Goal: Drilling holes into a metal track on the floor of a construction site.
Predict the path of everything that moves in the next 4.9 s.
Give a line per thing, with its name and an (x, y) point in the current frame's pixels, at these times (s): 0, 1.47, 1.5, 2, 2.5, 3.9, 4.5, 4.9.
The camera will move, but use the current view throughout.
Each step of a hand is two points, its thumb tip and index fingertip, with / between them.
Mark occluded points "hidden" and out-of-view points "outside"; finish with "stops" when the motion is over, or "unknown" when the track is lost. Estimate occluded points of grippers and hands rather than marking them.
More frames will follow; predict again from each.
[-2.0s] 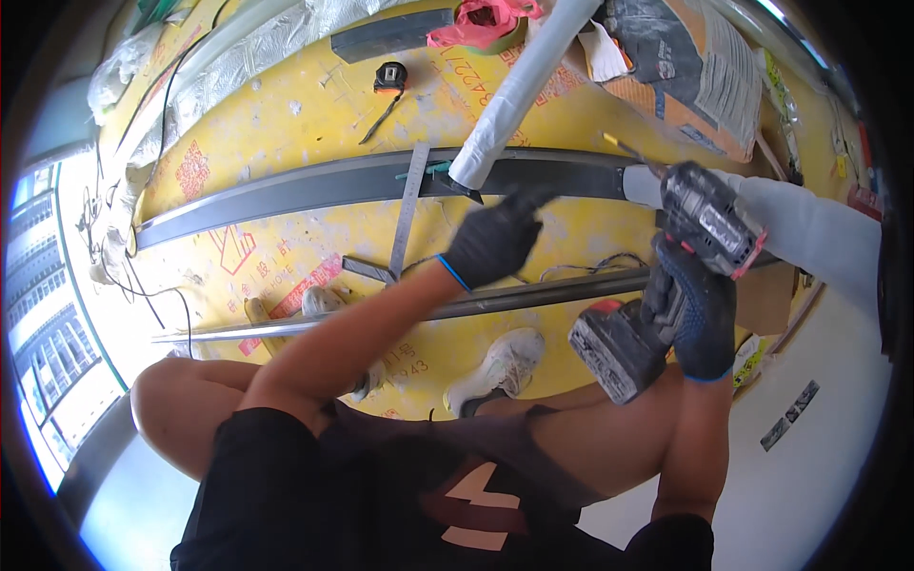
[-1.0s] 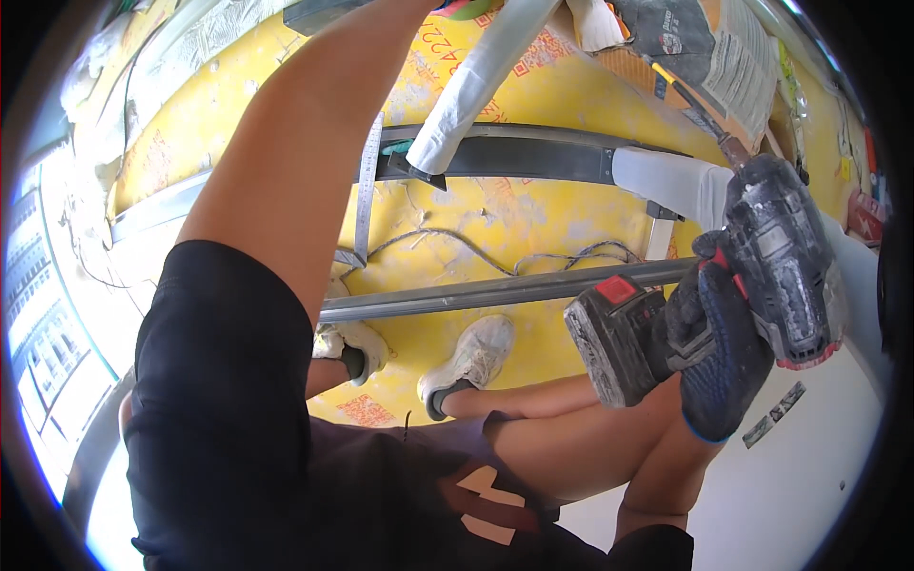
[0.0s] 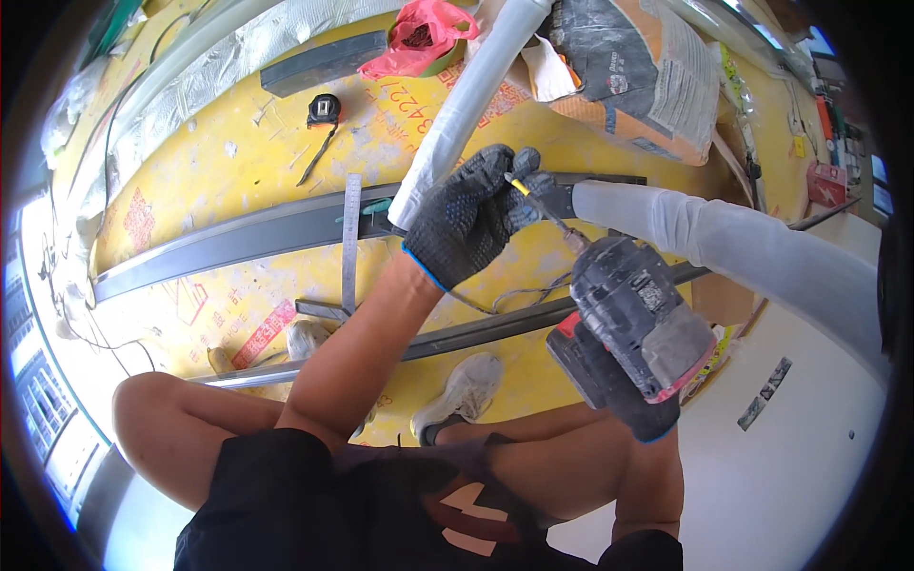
black and red cordless drill: (631, 317) (619, 216) (619, 214) (604, 202) (595, 203) (601, 205) stops
left hand: (489, 159)/(510, 155) (572, 191)/(586, 189) (572, 190)/(586, 188) (567, 189)/(582, 182) (557, 220)/(561, 210) (302, 186)/(280, 186) stops
right hand: (582, 341)/(578, 304) (599, 227)/(601, 234) (601, 225)/(602, 233) (586, 206)/(587, 216) (575, 207)/(580, 218) (575, 219)/(580, 226) stops

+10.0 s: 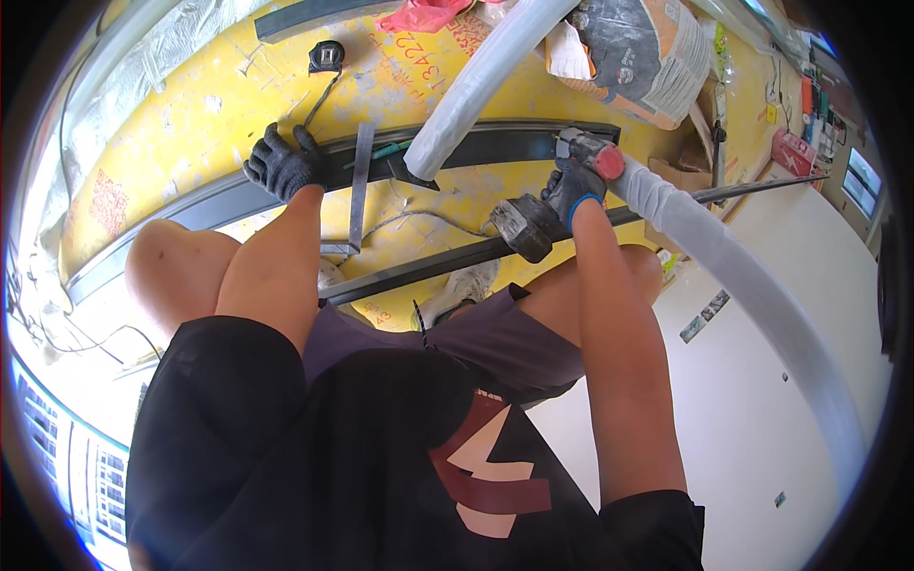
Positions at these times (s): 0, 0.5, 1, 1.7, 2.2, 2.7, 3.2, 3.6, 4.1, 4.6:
black and red cordless drill: (586, 154) (574, 153) (579, 155) (567, 156) (583, 156) (582, 157) (582, 158) (613, 168) (585, 151) (589, 151)
right hand: (559, 156)/(566, 164) (549, 164)/(554, 170) (555, 162)/(562, 169) (548, 165)/(552, 169) (562, 160)/(567, 170) (562, 161)/(565, 168) (560, 163)/(559, 165) (552, 176)/(554, 178) (555, 166)/(556, 169) (570, 150)/(571, 160)

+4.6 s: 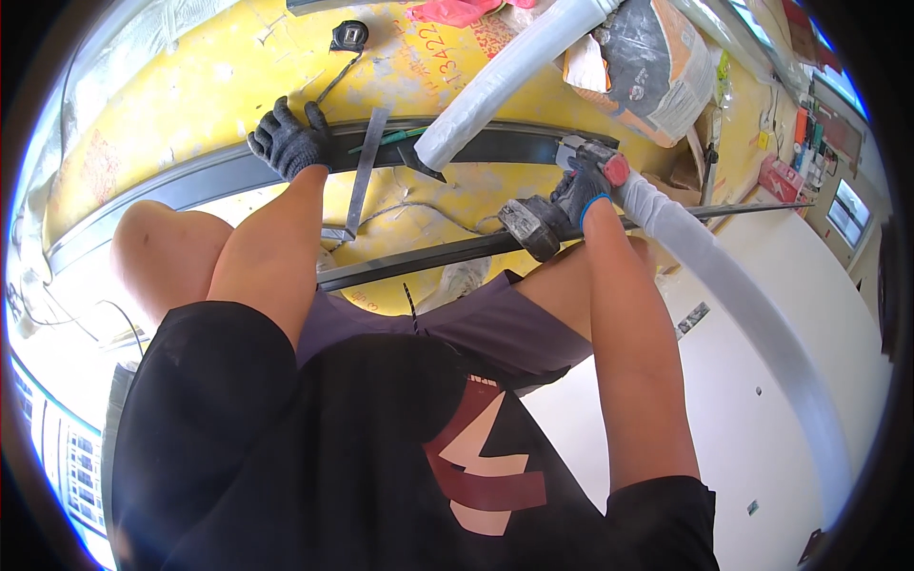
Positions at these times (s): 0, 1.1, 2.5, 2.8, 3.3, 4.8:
right hand: (573, 157)/(573, 167) (567, 158)/(563, 169) (567, 158)/(562, 173) (567, 160)/(565, 173) (557, 160)/(563, 167) (553, 166)/(554, 176)

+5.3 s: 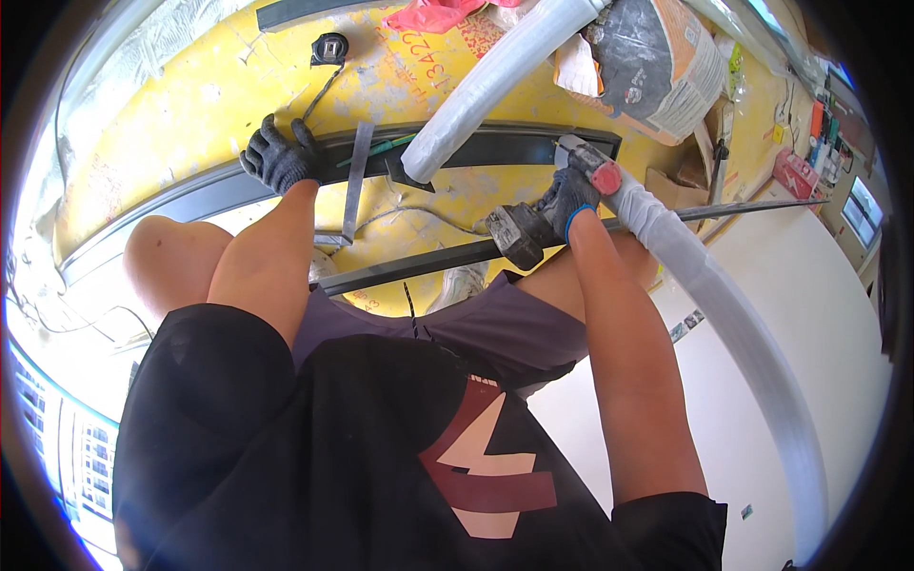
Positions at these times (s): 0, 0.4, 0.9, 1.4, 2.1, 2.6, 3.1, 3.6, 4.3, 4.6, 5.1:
black and red cordless drill: (586, 164) (583, 163) (583, 166) (582, 164) (587, 161) (581, 155) (593, 157) (586, 142) (593, 154) (597, 153) (573, 145)
right hand: (556, 172)/(555, 174) (564, 166)/(561, 174) (561, 170)/(560, 174) (566, 161)/(561, 175) (573, 154)/(563, 165) (556, 158)/(560, 163) (577, 149)/(575, 166) (550, 166)/(555, 171) (555, 163)/(557, 171) (558, 184)/(565, 182) (527, 170)/(539, 174)

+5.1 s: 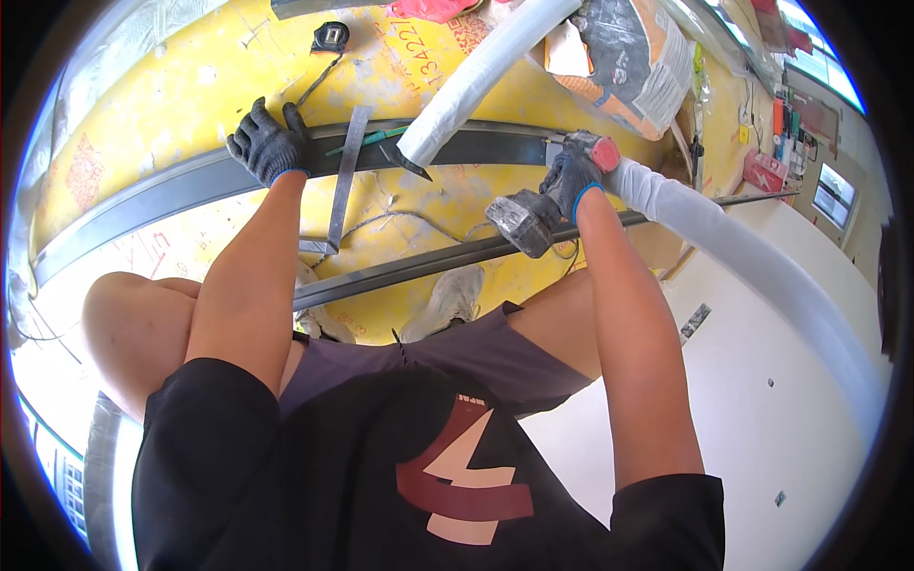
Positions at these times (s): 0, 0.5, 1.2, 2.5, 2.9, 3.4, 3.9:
black and red cordless drill: (580, 150) (602, 154) (597, 152) (596, 159) (597, 166) (612, 178) (602, 167)
left hand: (293, 106)/(262, 102) (310, 97)/(279, 90) (549, 135)/(556, 117) (555, 145)/(552, 142) (562, 150)/(557, 145) (582, 160)/(574, 147) (563, 147)/(564, 143)
right hand: (535, 178)/(547, 181) (563, 178)/(571, 182) (563, 170)/(563, 180) (576, 157)/(577, 168) (573, 171)/(577, 175) (584, 184)/(584, 186) (576, 167)/(577, 176)

